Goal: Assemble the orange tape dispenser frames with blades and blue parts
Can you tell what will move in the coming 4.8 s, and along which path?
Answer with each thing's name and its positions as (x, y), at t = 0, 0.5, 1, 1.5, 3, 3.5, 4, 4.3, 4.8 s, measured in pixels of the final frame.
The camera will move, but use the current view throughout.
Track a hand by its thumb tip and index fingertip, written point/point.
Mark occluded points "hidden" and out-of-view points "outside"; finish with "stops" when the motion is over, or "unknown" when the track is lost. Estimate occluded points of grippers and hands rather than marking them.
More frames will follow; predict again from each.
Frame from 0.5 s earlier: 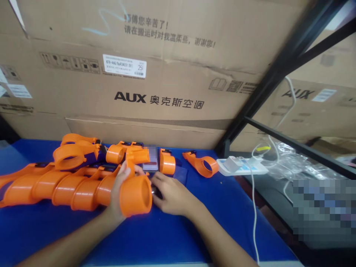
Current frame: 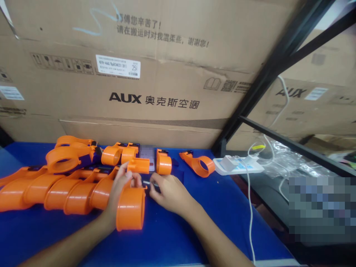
orange tape dispenser frame: (131, 200) (133, 204) (134, 207) (134, 209) (120, 212) (126, 212) (132, 212) (137, 213) (141, 213)
silver metal blade: (148, 183) (157, 165) (157, 163) (157, 165) (131, 161) (135, 162) (139, 163) (142, 164) hidden
small dark plastic blade cover: hidden hidden hidden hidden hidden hidden (149, 189) (163, 170) (148, 171)
left hand: (135, 169)/(136, 170) (137, 169)/(134, 171) (136, 169)/(136, 174) (138, 170)/(138, 183) (123, 167)/(131, 187) unknown
right hand: (154, 186)/(153, 185) (160, 165)/(157, 165) (162, 161)/(160, 164) (163, 165)/(159, 167) (142, 185)/(133, 175) (139, 190)/(135, 185) (147, 183)/(142, 178) (161, 172)/(158, 158) (153, 175)/(150, 167)

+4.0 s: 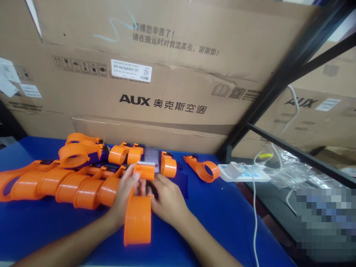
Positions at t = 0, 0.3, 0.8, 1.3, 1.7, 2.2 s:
orange tape dispenser frame: (138, 211) (143, 212) (146, 213) (150, 213) (146, 215) (145, 216)
small dark plastic blade cover: (154, 190) (170, 172) (155, 172) (154, 173) (151, 174) (150, 174)
left hand: (142, 172)/(144, 173) (146, 173)/(146, 171) (148, 175)/(148, 171) (153, 177)/(152, 172) (152, 173)/(153, 178) (151, 172)/(148, 180)
right hand: (152, 184)/(148, 179) (168, 174)/(165, 160) (160, 176)/(157, 168) (164, 177)/(154, 167) (163, 175)/(157, 167) (182, 161)/(180, 154)

